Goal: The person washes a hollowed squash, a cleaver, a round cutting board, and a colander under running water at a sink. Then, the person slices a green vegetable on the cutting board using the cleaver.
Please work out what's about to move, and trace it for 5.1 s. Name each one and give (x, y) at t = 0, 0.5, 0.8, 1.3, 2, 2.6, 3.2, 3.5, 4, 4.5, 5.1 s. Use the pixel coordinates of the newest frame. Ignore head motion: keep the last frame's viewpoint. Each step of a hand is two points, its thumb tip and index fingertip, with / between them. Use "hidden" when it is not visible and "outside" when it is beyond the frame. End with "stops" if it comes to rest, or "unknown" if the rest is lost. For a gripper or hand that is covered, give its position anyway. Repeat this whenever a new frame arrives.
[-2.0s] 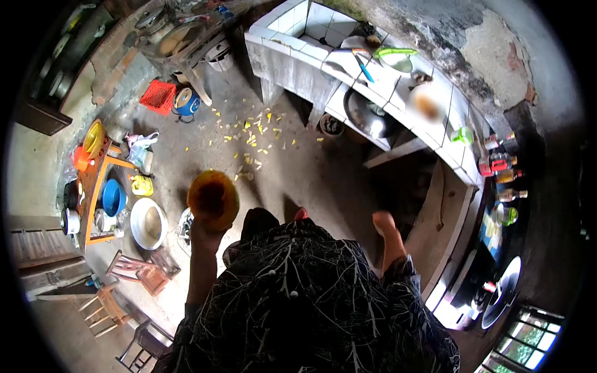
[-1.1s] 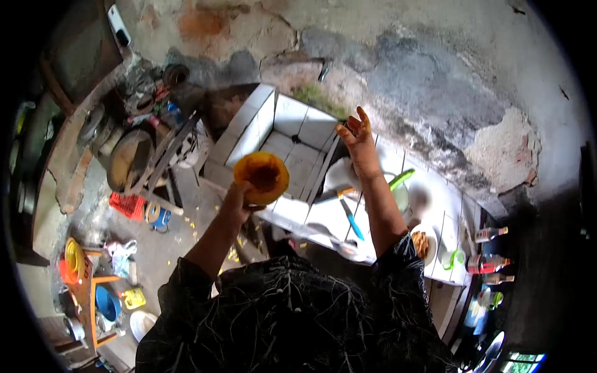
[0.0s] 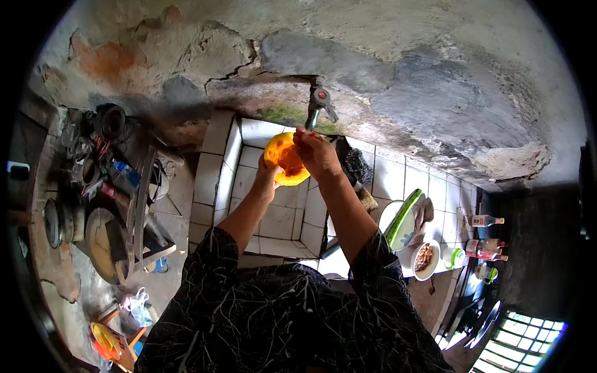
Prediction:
left hand: (281, 168)/(275, 147) (283, 158)/(282, 139) (281, 150)/(288, 149) (273, 142)/(287, 144) (301, 177)/(298, 167) (292, 140)/(296, 132) (273, 143)/(276, 135) (284, 152)/(291, 156) (279, 145)/(287, 136) (270, 154)/(273, 146) (266, 157)/(270, 151)
right hand: (305, 135)/(300, 130) (293, 166)/(290, 159) (286, 173)/(285, 161) (316, 144)/(303, 144) (313, 142)/(298, 149) (307, 160)/(298, 153) (305, 164)/(302, 155) (302, 167)/(311, 147) (300, 151)/(297, 149) (279, 169)/(277, 166) (282, 173)/(280, 170)

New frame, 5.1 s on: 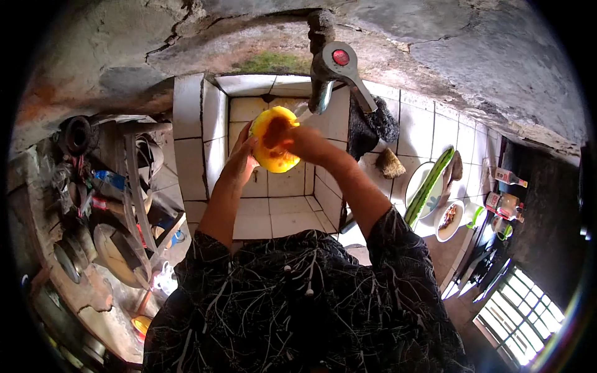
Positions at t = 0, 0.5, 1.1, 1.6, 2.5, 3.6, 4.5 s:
hollowed orange squash half: (276, 139) (276, 136) (289, 120) (284, 125) (282, 144) (284, 128) (274, 137)
left hand: (255, 138)/(260, 119) (256, 137)/(259, 116) (251, 111)/(259, 113) (248, 107)/(274, 105) (255, 131)/(273, 127) (248, 116)/(265, 114) (265, 146)/(258, 114)
right hand: (282, 149)/(279, 142) (300, 136)/(295, 123) (310, 119)/(291, 114) (306, 125)/(282, 122) (288, 139)/(297, 123) (314, 108)/(293, 109) (317, 119)/(315, 110)

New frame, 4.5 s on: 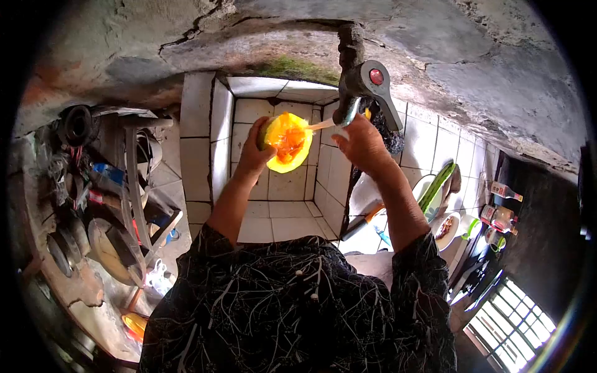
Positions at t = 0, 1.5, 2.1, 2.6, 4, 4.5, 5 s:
hollowed orange squash half: (285, 143) (268, 158) (298, 133) (300, 161) (315, 220) (295, 264) (302, 270)
left hand: (276, 151)/(270, 117) (257, 177)/(241, 139) (290, 143)/(277, 117) (294, 168)/(281, 143) (238, 243)/(234, 228) (265, 264)/(287, 243) (277, 286)/(304, 265)
right hand: (332, 129)/(330, 119) (345, 138)/(348, 115) (327, 143)/(332, 123) (349, 193)/(355, 159) (331, 238)/(325, 221) (320, 302)/(318, 297) (333, 273)/(338, 254)

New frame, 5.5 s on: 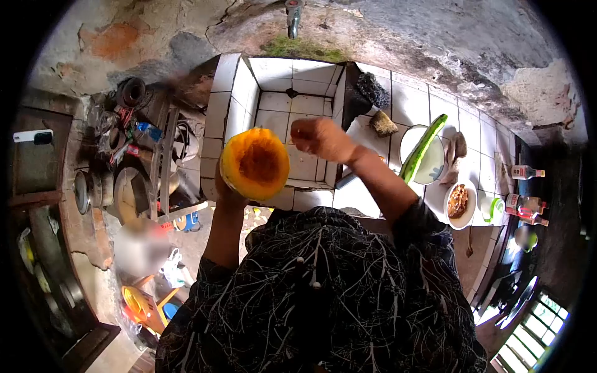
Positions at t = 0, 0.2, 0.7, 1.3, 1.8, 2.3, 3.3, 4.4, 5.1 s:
hollowed orange squash half: (255, 164) (242, 163) (288, 153) (452, 177) (441, 164) (430, 155) stops
long green gourd: (422, 148) (422, 148) (422, 148) (422, 148) (422, 148) (414, 132) stops
left hand: (234, 154)/(247, 143) (229, 165)/(230, 148) (256, 130)/(284, 129) (314, 144)/(323, 141) (314, 160)/(315, 153) (412, 163)/(414, 137) (359, 160)/(356, 156) (252, 346)/(251, 344) (235, 342)/(229, 340)
right hand: (297, 145)/(297, 137) (314, 111)/(311, 104) (315, 153)/(298, 148) (457, 187)/(453, 186) (444, 174)/(439, 173) (439, 183)/(434, 182) (438, 200)/(440, 204) (293, 266)/(286, 259) (230, 295)/(224, 291)

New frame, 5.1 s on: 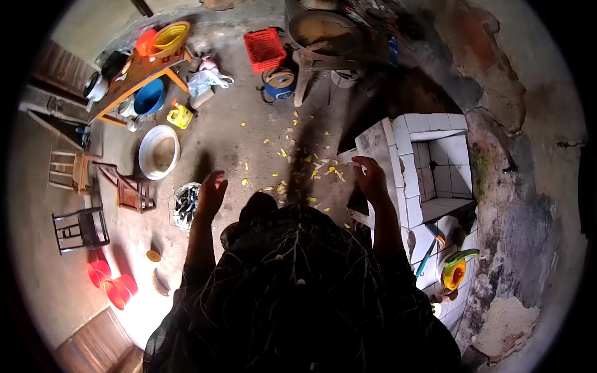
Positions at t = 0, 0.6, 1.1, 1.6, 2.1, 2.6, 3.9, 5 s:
metal cleaver: (338, 44) (342, 47) (344, 49) (455, 140) (478, 167) (470, 170) (480, 185) (441, 278)
left hand: (225, 182)/(222, 173) (318, 44)/(315, 37) (341, 41)/(337, 42) (449, 134)/(448, 132) (477, 176)/(474, 174) (465, 161)/(466, 156) (464, 193)/(470, 183) (378, 81)/(376, 77)
right hand: (356, 167)/(356, 159) (408, 135)/(409, 131) (413, 208)/(413, 209) (513, 169)/(521, 180) (516, 191)/(511, 182) (481, 181)/(480, 181) (478, 187)/(470, 184) (425, 287)/(422, 290)

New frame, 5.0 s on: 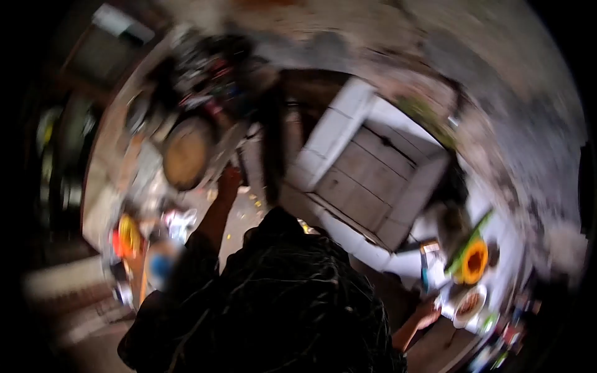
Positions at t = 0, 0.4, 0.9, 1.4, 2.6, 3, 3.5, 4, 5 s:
round wooden cutting board: (188, 153) (188, 153) (190, 154) (181, 162) (403, 175) (392, 178) stops
metal tap handle with red cap: (455, 117) (455, 117) (455, 117) (455, 117) (455, 117) (462, 106) (466, 118) stops
left hand: (237, 174)/(234, 171) (184, 203)/(188, 207) (168, 177)/(177, 179) (159, 189)/(167, 185) (376, 130)/(373, 135) (368, 123)/(359, 131) (371, 123)/(358, 129) (370, 124)/(359, 132) (363, 125)/(358, 138)
right hand: (436, 302)/(437, 302) (430, 262)/(435, 258) (212, 147)/(216, 151) (202, 148)/(211, 154) (408, 234)/(398, 236) (466, 113)/(478, 103) (431, 148)/(440, 135) (392, 144)/(408, 129) (439, 178)/(441, 167)

